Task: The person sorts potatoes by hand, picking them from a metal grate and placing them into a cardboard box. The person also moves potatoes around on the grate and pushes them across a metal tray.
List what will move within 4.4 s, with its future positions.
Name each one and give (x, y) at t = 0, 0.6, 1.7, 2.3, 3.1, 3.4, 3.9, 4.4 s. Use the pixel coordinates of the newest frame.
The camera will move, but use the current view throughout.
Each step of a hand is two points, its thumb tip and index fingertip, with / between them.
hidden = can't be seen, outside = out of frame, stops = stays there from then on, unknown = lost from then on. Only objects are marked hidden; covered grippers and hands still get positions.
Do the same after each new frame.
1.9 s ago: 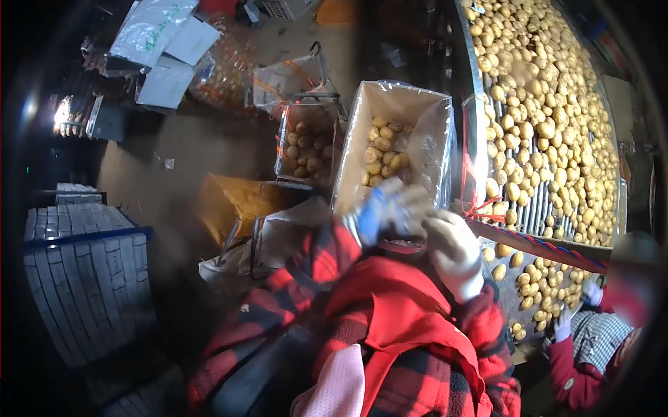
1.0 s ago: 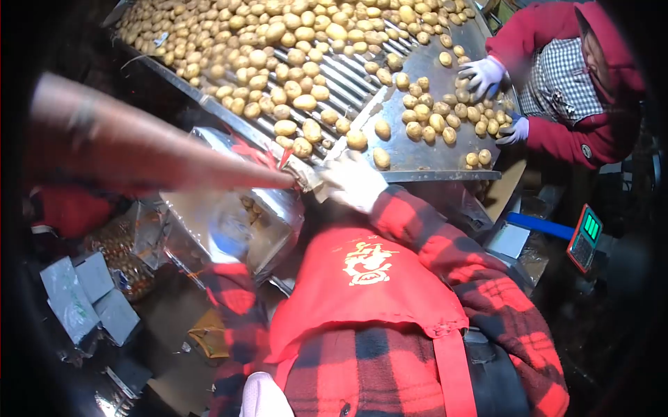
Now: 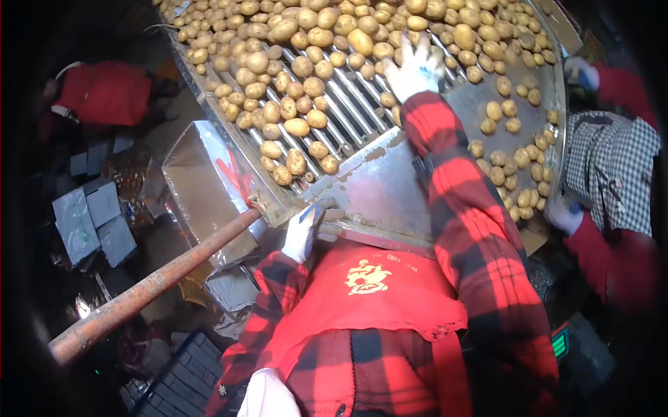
brownish potato: hidden hidden (316, 237) (320, 235) (317, 215) (315, 204) (234, 303) (190, 263)
large round potato: hidden hidden hidden hidden hidden (324, 169) (228, 279) (170, 245)
long yellow potato: (360, 42) (360, 42) (360, 42) (400, 124) (399, 178) (397, 211) (226, 300) (201, 280)
round tan potato: hidden hidden hidden hidden (419, 118) (386, 169) (222, 274) hidden
left hand: (319, 203)/(330, 201) (321, 203)/(331, 201) (314, 217)/(324, 202) (320, 221)/(331, 203) (318, 104)/(308, 82) (298, 168)/(332, 156) (217, 283)/(231, 271) (176, 256)/(177, 248)
right hand: (385, 60)/(405, 34) (403, 134)/(409, 108) (331, 166)/(322, 138) (404, 127)/(402, 109) (416, 124)/(412, 106) (407, 155)/(377, 146) (225, 276)/(224, 271) (194, 248)/(196, 251)

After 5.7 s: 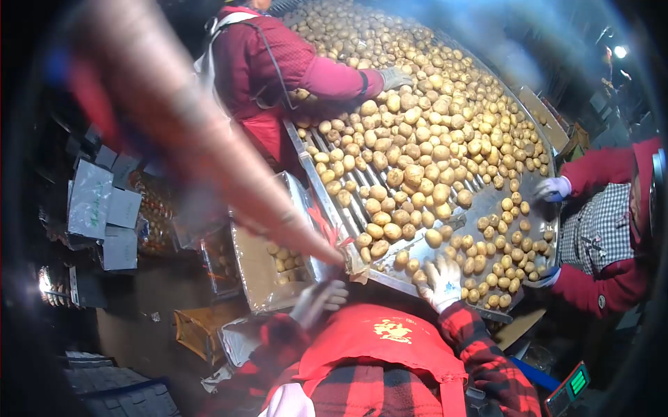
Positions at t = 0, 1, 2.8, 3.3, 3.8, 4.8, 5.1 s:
round yellow potato: hidden hidden hidden (413, 236) (389, 256) hidden hidden
oval yellow potato: hidden hidden hidden hidden hidden (412, 244) (386, 268)
left hand: (331, 285)/(339, 283) (395, 247)/(396, 229) (422, 251)/(429, 244) (395, 249)/(405, 239) (375, 250)/(397, 240) (373, 268)/(398, 268) (380, 248)/(389, 250)
right hand: (419, 284)/(426, 261) (476, 145)/(482, 136) (453, 195)/(451, 181) (414, 226)/(402, 213) (398, 173)/(388, 161) (417, 242)/(406, 228) (370, 210)/(363, 203)

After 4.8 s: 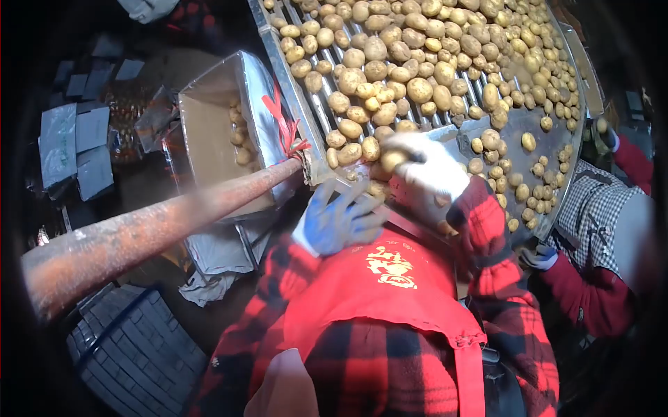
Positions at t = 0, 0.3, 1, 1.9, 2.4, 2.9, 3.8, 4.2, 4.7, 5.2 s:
oval yellow potato: (395, 160) (353, 187) (372, 169) (406, 135) (310, 245) hidden hidden hidden hidden hidden
round tan potato: hidden hidden hidden (425, 112) (330, 224) hidden hidden hidden hidden hidden
pair of large potatoes: hidden hidden hidden hidden (439, 222) (243, 214) hidden hidden hidden hidden
left hand: (336, 185)/(370, 188) (349, 159)/(362, 164) (378, 147)/(383, 140) (417, 111)/(427, 111) (316, 219)/(344, 211) (250, 228)/(250, 212) (253, 196)/(256, 177) (358, 204)/(367, 190) (370, 189)/(379, 177) (407, 166)/(418, 170)
right hand: (401, 158)/(390, 136) (345, 102)/(338, 92) (384, 156)/(377, 135) (485, 103)/(485, 96) (442, 214)/(418, 185) (234, 214)/(235, 186) (353, 203)/(359, 176) (452, 193)/(473, 175) (435, 215)/(441, 199) (476, 150)/(473, 130)

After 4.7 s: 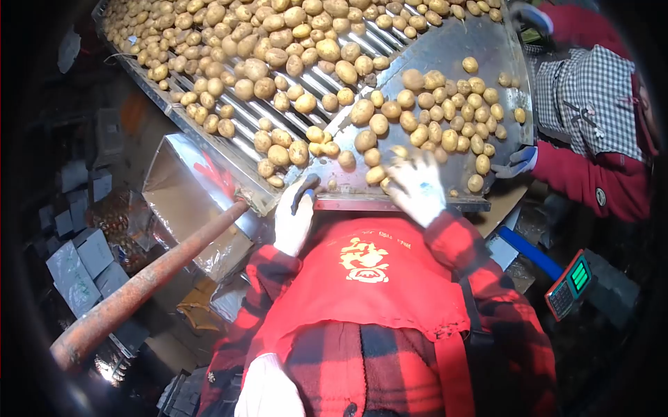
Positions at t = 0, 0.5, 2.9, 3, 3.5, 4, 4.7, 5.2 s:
handful of small potatoes: hidden hidden hidden hidden (315, 181) (356, 182) (346, 185) (336, 204)
left hand: (310, 194)/(314, 179) (323, 158)/(345, 153) (235, 242)/(243, 232) (255, 244)/(272, 237) (316, 151)/(325, 141) (364, 150)/(380, 149) (344, 160)/(354, 153) (325, 180)/(333, 191)
right hand: (392, 183)/(388, 165) (386, 101)/(375, 84) (382, 219)/(378, 194) (394, 192)/(389, 170) (359, 157)/(349, 141) (405, 140)/(401, 130) (388, 128)/(394, 103) (451, 108)/(456, 93)

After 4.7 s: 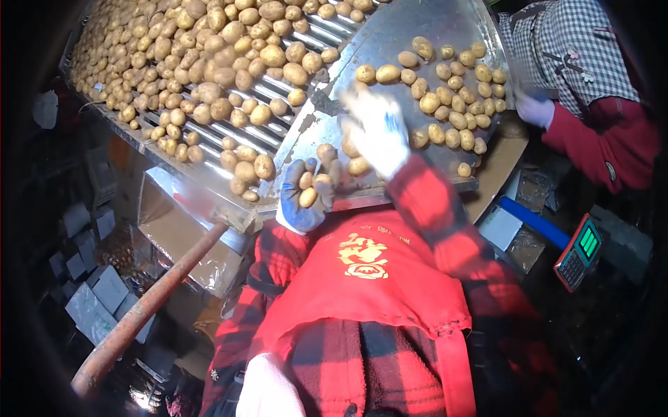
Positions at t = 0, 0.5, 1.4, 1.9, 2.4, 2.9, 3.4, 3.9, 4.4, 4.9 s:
handful of small potatoes: (310, 191) (301, 212) (265, 280) (234, 307) (247, 305) hidden hidden hidden hidden hidden
left hand: (303, 167)/(313, 157) (287, 190)/(295, 201) (251, 258)/(258, 270) (218, 301)/(223, 302) (234, 300)/(236, 301) (233, 297)/(235, 295) (269, 259)/(275, 247) (224, 126)/(206, 115) (310, 168)/(294, 139) (267, 178)/(280, 159)
right hand: (341, 125)/(343, 97) (416, 87)/(419, 69) (289, 209)/(269, 199) (230, 272)/(222, 261) (130, 304)/(133, 297) (265, 252)/(255, 235) (352, 204)/(345, 172) (235, 73)/(237, 39) (346, 180)/(333, 161) (257, 112)/(242, 97)

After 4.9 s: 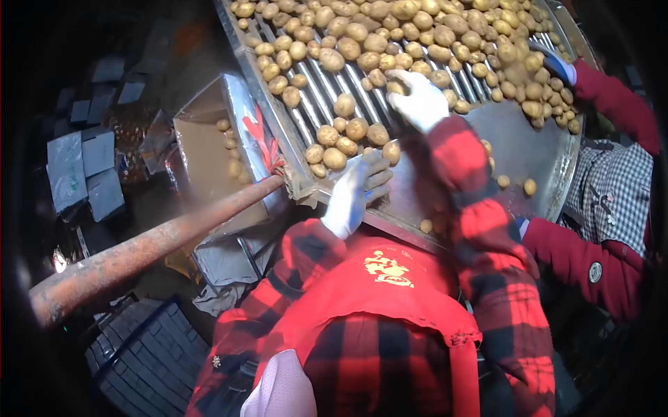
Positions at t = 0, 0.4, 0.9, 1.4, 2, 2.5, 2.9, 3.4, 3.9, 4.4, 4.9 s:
yellow potato: (397, 89) (361, 199) (315, 227) (321, 228) (326, 213) (274, 256) hidden hidden hidden hidden hidden
pale tan potato: hidden hidden (337, 208) (341, 204) (332, 186) (272, 231) hidden hidden hidden hidden hidden
yellow potato: hidden hidden hidden hidden (351, 197) (294, 240) hidden hidden hidden hidden hidden
round blemished potato: hidden hidden hidden hidden hidden (386, 143) (386, 143) (324, 201) (307, 221) hidden hidden
left hand: (366, 167)/(380, 158) (357, 182)/(368, 176) (320, 204)/(342, 189) (321, 200)/(349, 188) (315, 166)/(356, 168) (261, 217)/(283, 217) (213, 207)/(228, 197) (308, 186)/(332, 189) (293, 210)/(320, 190) (222, 194)/(236, 188) (390, 206)/(401, 214)
right hand: (388, 105)/(382, 83) (312, 66)/(306, 54) (340, 144)/(334, 119) (455, 111)/(459, 87) (364, 133)/(354, 104) (357, 172)/(354, 159) (277, 212)/(276, 195) (322, 132)/(309, 114) (334, 215)/(333, 200) (357, 188)/(354, 184) (463, 178)/(471, 168)

